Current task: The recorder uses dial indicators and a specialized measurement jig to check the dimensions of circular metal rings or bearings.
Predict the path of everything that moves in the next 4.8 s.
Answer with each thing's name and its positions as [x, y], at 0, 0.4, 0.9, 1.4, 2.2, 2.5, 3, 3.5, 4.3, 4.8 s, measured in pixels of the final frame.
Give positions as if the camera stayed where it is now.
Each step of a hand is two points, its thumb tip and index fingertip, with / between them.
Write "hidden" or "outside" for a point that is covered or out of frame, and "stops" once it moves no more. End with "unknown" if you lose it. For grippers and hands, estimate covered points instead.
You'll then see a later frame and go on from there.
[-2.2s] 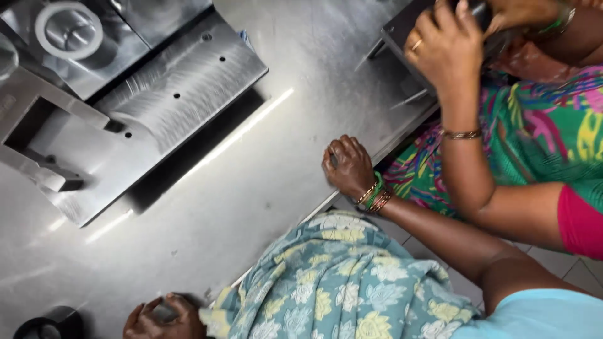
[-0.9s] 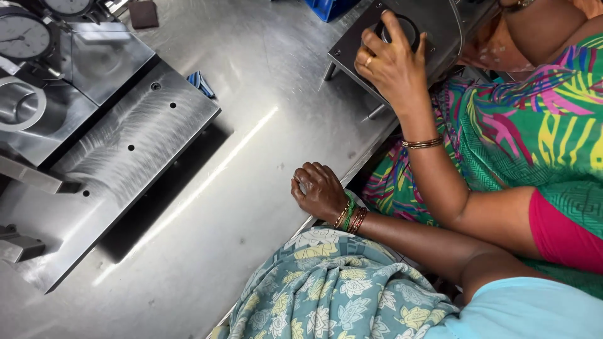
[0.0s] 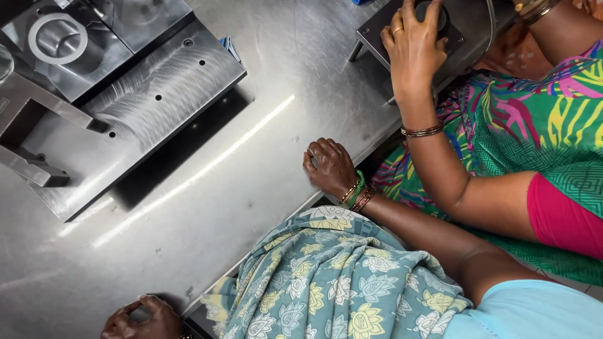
black metal ring: [429, 16] [429, 16] [429, 16] [429, 16] [201, 164] [159, 59] [127, 12] [129, 38] [27, 218] [25, 193]
left hand: [143, 303]/[141, 313] [145, 304]/[143, 311] [146, 296]/[146, 307] [147, 304]/[145, 312] [148, 319]/[149, 324] [150, 319]/[151, 325] [147, 317]/[147, 323] [146, 321]/[147, 328] [156, 329]/[157, 336] [96, 149]/[42, 157]
right hand: [307, 155]/[312, 153] [308, 153]/[312, 151] [308, 155]/[312, 155] [275, 176]/[277, 148] [215, 184]/[208, 168] [165, 85]/[167, 61] [129, 35]/[128, 12] [139, 63]/[134, 32] [82, 206]/[71, 191] [149, 200]/[122, 179]

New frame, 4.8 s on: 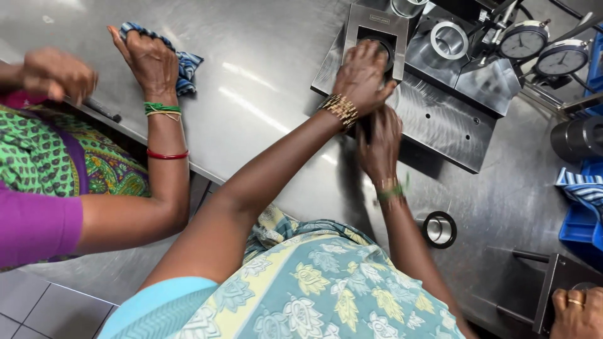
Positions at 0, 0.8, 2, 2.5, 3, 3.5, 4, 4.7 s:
black metal ring: [374, 54] [278, 133] [208, 46] [208, 46] [208, 46] hidden hidden hidden
black metal ring: [438, 229] [420, 220] [477, 64] [369, 83] [363, 40] [381, 43] [386, 49] [381, 64]
left hand: [395, 82]/[379, 50] [297, 145]/[283, 148] [252, 139]/[238, 130] [252, 136]/[240, 133] [282, 114]/[272, 108] [387, 82]/[382, 48] [388, 82]/[377, 59] [389, 86]/[372, 81]
right hand: [359, 127]/[375, 105] [409, 218]/[424, 220] [456, 70]/[474, 64] [347, 103]/[358, 95] [338, 62]/[349, 52] [387, 164]/[410, 146] [412, 237]/[427, 234] [416, 231]/[428, 228]

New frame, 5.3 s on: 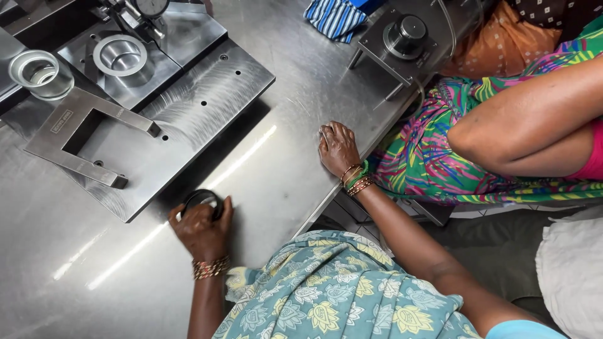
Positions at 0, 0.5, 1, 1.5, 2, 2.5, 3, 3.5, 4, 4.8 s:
black metal ring: [202, 206] [119, 261] [122, 264] [122, 264] [122, 264] [122, 264] hidden hidden hidden hidden
left hand: [228, 199]/[218, 216] [134, 248]/[131, 254] [251, 186]/[243, 188] [259, 177]/[251, 180] [259, 177]/[252, 178] stops
right hand: [323, 140]/[323, 128] [325, 137]/[325, 128] [337, 104]/[337, 101] [328, 123]/[333, 113] stops

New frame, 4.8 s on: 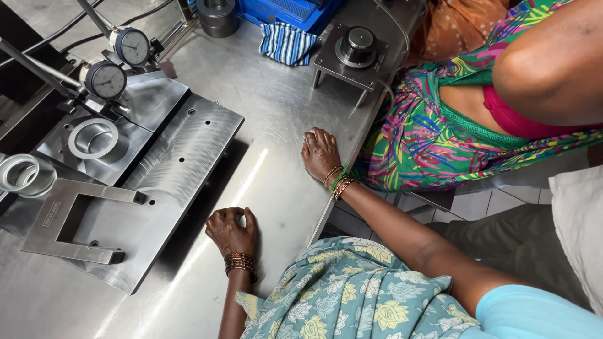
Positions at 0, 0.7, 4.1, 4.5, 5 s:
black metal ring: hidden hidden [381, 11] [388, 27] [420, 3]
right hand: [304, 146]/[306, 133] [303, 147]/[305, 135] [362, 24]/outside [372, 34]/[396, 12] outside

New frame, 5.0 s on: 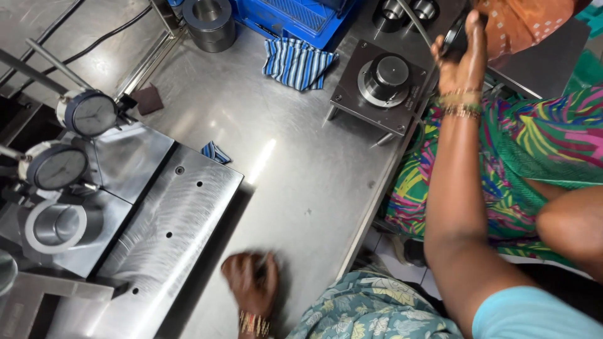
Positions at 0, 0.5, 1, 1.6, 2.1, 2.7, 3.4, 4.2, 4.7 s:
black metal ring: [388, 76] [384, 83] [392, 85] [300, 155] [225, 321] [217, 334] stops
black metal ring: [459, 38] [424, 168] [433, 155] [399, 102] [377, 87] [373, 88] [366, 92] [376, 92] [380, 92]
left hand: [271, 255]/[261, 256] [405, 107]/[378, 62] [401, 113]/[393, 53] [325, 191]/[274, 142] [247, 331]/[187, 314] outside/[185, 335] [240, 338]/[188, 333] stops
right hand: [476, 23]/[464, 19] [419, 166]/[426, 144] [424, 156]/[443, 128] [378, 112]/[407, 77] [357, 105]/[384, 60] [353, 103]/[380, 63] [349, 99]/[360, 63] [358, 87]/[374, 65] [368, 110]/[390, 62]

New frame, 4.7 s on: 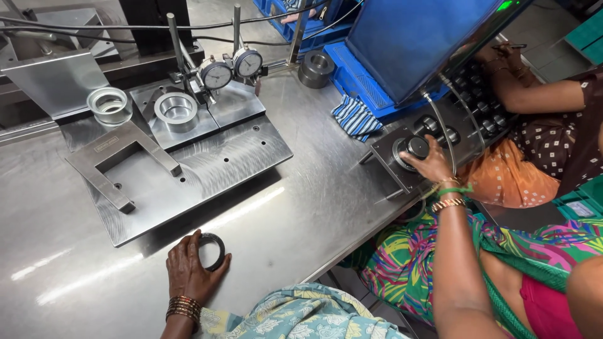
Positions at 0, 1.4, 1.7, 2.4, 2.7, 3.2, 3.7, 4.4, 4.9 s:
black metal ring: [208, 251] [272, 208] stops
black metal ring: [428, 124] [428, 124] [428, 124] [432, 118] [477, 108] [429, 129] [419, 138] [415, 139] [418, 142]
left hand: [230, 260]/[196, 231] [263, 240]/[248, 205] [267, 232]/[256, 203] [264, 238]/[248, 212] [269, 229]/[250, 206] [269, 225]/[248, 208] [268, 226]/[247, 212] stops
right hand: [403, 155]/[430, 135] [395, 145]/[394, 139] [468, 123]/[468, 123] [418, 126]/[442, 117] [459, 109]/[481, 111] [411, 144]/[439, 123] [402, 150]/[430, 131] [400, 135]/[414, 133] [415, 140]/[426, 165]

